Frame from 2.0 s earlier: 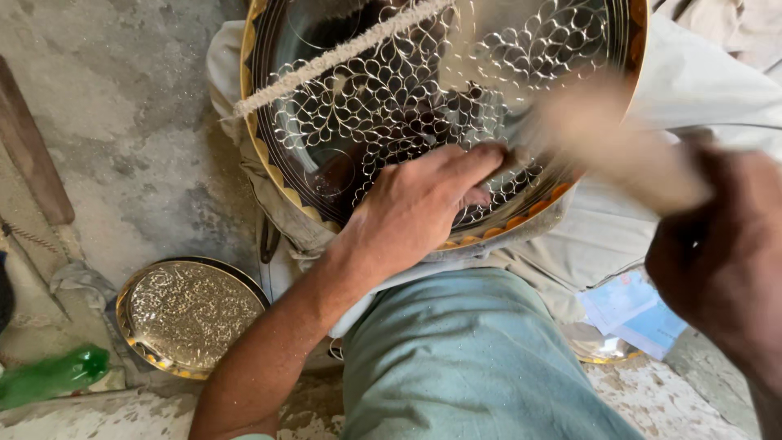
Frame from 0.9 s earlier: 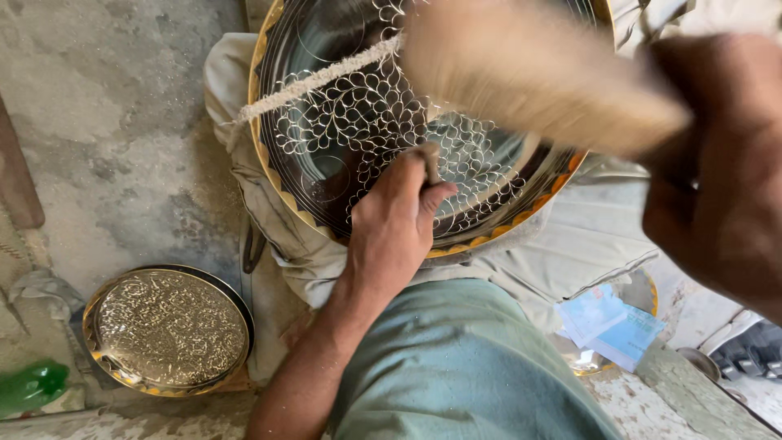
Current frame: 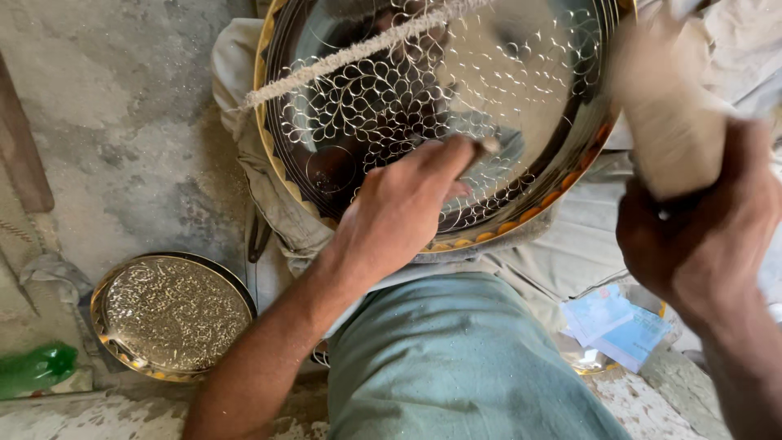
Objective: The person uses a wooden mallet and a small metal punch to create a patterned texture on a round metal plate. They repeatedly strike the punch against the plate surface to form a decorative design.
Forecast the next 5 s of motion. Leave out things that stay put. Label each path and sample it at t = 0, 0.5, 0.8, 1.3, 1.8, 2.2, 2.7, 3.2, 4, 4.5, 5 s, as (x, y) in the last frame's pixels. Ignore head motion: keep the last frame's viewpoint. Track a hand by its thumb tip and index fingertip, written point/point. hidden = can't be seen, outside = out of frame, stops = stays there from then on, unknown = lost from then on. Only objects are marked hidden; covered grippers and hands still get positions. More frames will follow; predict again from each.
wooden mallet: (670, 128) (451, 142) (466, 107) (659, 187) (696, 150) (492, 71) (392, 110) (702, 161) (647, 211) (618, 204) (641, 231)
small metal punch: (479, 153) (403, 202) (408, 179) (510, 181) (499, 158) (405, 171) (392, 184) (234, 230) (332, 198) (479, 148) (506, 181)
left hand: (460, 167)/(468, 149) (428, 187)/(406, 181) (436, 190)/(411, 190) (457, 179)/(512, 165) (455, 175)/(496, 152) (433, 183)/(405, 165) (425, 191)/(394, 197) (267, 225)/(236, 217) (362, 214)/(339, 181) (474, 179)/(493, 133) (467, 177)/(506, 175)
right hand: (641, 179)/(669, 120) (546, 120)/(489, 50) (634, 178)/(569, 86) (638, 237)/(688, 198) (622, 200)/(673, 151) (639, 135)/(584, 62) (561, 142)/(488, 66) (640, 195)/(673, 186) (612, 212)/(618, 203) (574, 246)/(636, 209) (580, 259)/(622, 240)

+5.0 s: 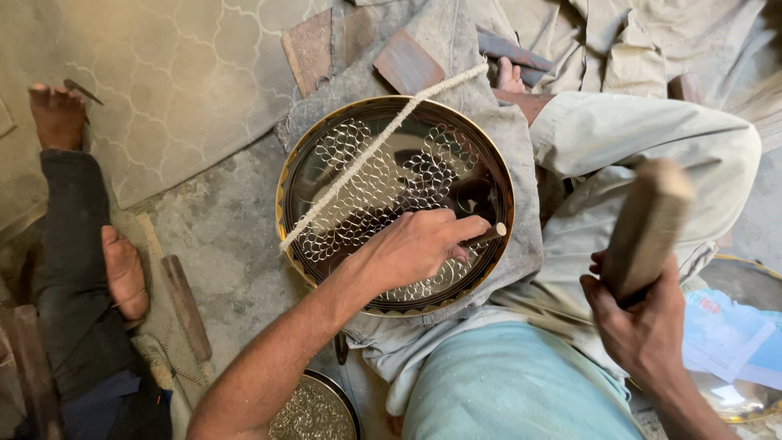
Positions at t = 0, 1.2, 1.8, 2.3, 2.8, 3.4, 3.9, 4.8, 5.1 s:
wooden mallet: (641, 235) (572, 306) (583, 255) (561, 211) (454, 208) (527, 192) (570, 303) (475, 176) (404, 219)
small metal punch: (485, 236) (497, 275) (486, 239) (460, 232) (402, 266) (436, 237) (494, 280) (410, 241) (396, 274)
left hand: (454, 243)/(482, 231) (461, 272)/(488, 267) (452, 247)/(476, 233) (445, 252)/(455, 230) (425, 251)/(409, 245) (444, 255)/(435, 225) (447, 272)/(480, 266) (429, 252)/(410, 228) (412, 260)/(395, 259)
right hand: (596, 279)/(630, 248) (599, 334)/(601, 292) (618, 282)/(612, 240) (588, 232)/(588, 195) (530, 197)/(480, 157) (595, 223)/(557, 179) (597, 326)/(594, 287) (527, 200)/(506, 158) (456, 193)/(423, 165)

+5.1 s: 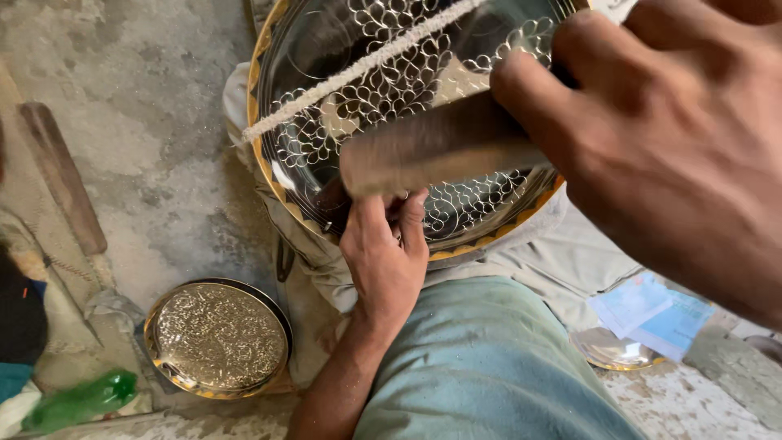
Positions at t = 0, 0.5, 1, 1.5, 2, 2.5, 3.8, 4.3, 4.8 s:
wooden mallet: (458, 141) (532, 84) (623, 233) (697, 189) (557, 137) (366, 167) (642, 162) (388, 175) (603, 132)
small metal punch: (397, 205) (418, 174) (509, 205) (417, 169) (437, 176) hidden (368, 203) (383, 235) (451, 188)
left hand: (423, 192)/(399, 185) (441, 194)/(418, 170) (459, 206)/(482, 197) (436, 194)/(420, 159) (451, 190)/(440, 154) (406, 208)/(385, 208) (408, 206)/(384, 204) (414, 214)/(383, 212) (451, 212)/(449, 183)
right hand: (550, 122)/(526, 63) (649, 150)/(600, 81) (628, 260)/(652, 236) (649, 254)/(688, 224) (660, 156)/(612, 98) (506, 153)/(461, 92) (627, 225)/(668, 169) (487, 153)/(453, 99) (637, 205)/(631, 132)

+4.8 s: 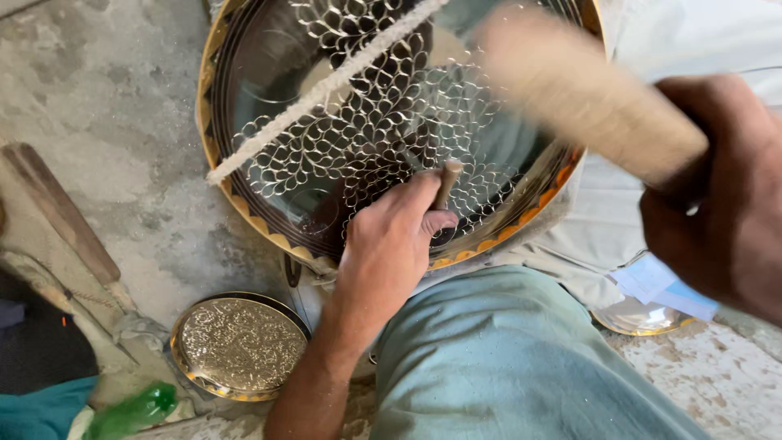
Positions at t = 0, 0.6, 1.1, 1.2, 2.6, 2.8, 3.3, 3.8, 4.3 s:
wooden mallet: (605, 108) (612, 244) (673, 204) (595, 212) (670, 182) (615, 226) (686, 162) (537, 159) (440, 159)
small metal punch: (446, 187) (489, 210) (502, 219) (491, 211) (495, 209) (485, 203) (499, 199) (409, 201) (394, 221)
left hand: (449, 212)/(443, 182) (464, 231)/(499, 204) (463, 225)/(499, 206) (452, 212)/(491, 195) (451, 219)/(489, 201) (470, 227)/(491, 198) (486, 251)/(490, 199) (437, 210)/(408, 198) (428, 216)/(397, 223)
right hand: (649, 184)/(636, 105) (626, 279)/(652, 242) (620, 255)/(672, 216) (632, 250)/(643, 197) (638, 258)/(673, 212) (642, 276)/(668, 221) (626, 230)/(669, 177) (655, 163)/(605, 95) (546, 115)/(495, 81)

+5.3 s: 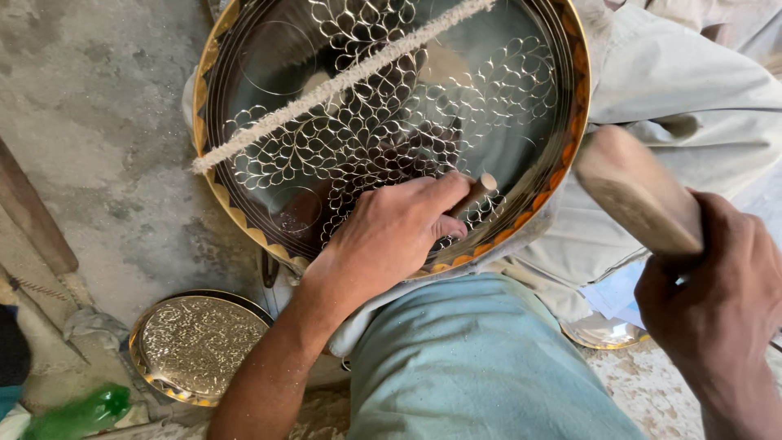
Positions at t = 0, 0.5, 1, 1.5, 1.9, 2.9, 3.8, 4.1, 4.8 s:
wooden mallet: (644, 196) (575, 181) (437, 129) (403, 141) (630, 115) (581, 166) (339, 168) (472, 157) (709, 166)
small metal punch: (473, 196) (465, 197) (377, 216) (387, 214) (457, 188) (460, 192) (389, 232) (404, 215) (478, 179)
left hand: (455, 212)/(467, 193) (447, 214)/(467, 188) (418, 218)/(392, 225) (424, 219)/(396, 221) (454, 216)/(454, 183) (446, 201)/(468, 169) (415, 233)/(395, 230) (426, 216)/(404, 207) (449, 196)/(478, 162)
right hand: (674, 242)/(698, 194) (663, 220)/(644, 173) (595, 146)/(542, 82) (597, 140)/(512, 88) (708, 184)/(663, 129) (644, 194)/(637, 133) (555, 152)/(468, 84) (613, 158)/(539, 73) (660, 210)/(677, 171)

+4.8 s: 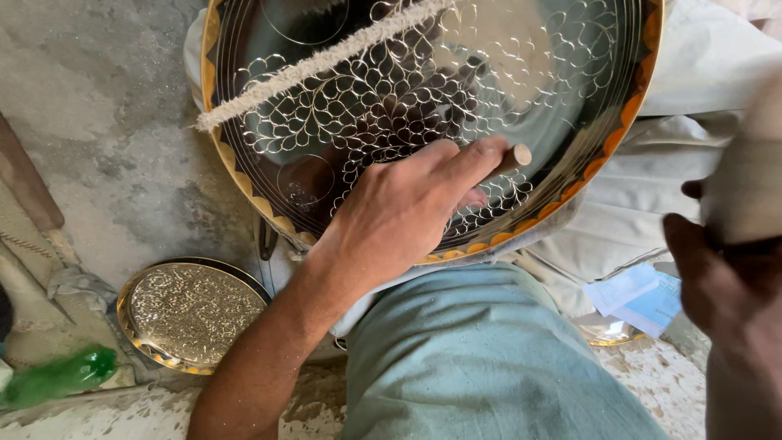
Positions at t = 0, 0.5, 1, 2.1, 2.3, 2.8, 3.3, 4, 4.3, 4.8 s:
wooden mallet: (751, 171) (528, 142) (445, 224) (528, 260) (528, 260) (528, 260) (528, 260) (528, 260) (528, 260) hidden
small metal punch: (505, 165) hidden hidden (240, 175) (400, 258) (241, 219) outside outside (248, 196) (372, 225)
round gold-rimmed metal plate with partial leaf pattern: (430, 71) (430, 71) (430, 71) (423, 81) (422, 91) (418, 96) (469, 86) (507, 73) (538, 57) (538, 57)
left hand: (471, 181)/(508, 147) (444, 190)/(425, 169) (431, 209)/(402, 195) (285, 188)/(268, 173) (404, 241)/(395, 226) (268, 214)/(239, 194) outside outside (266, 185)/(257, 170) (402, 216)/(378, 211)
right hand: (689, 213)/(716, 173) (651, 153)/(618, 70) (572, 162)/(557, 90) (564, 145)/(569, 140) (650, 20)/outside (657, 103)/outside (623, 83)/(608, 94) (620, 137)/(639, 115) (572, 170)/(602, 144) (577, 216)/(589, 155)

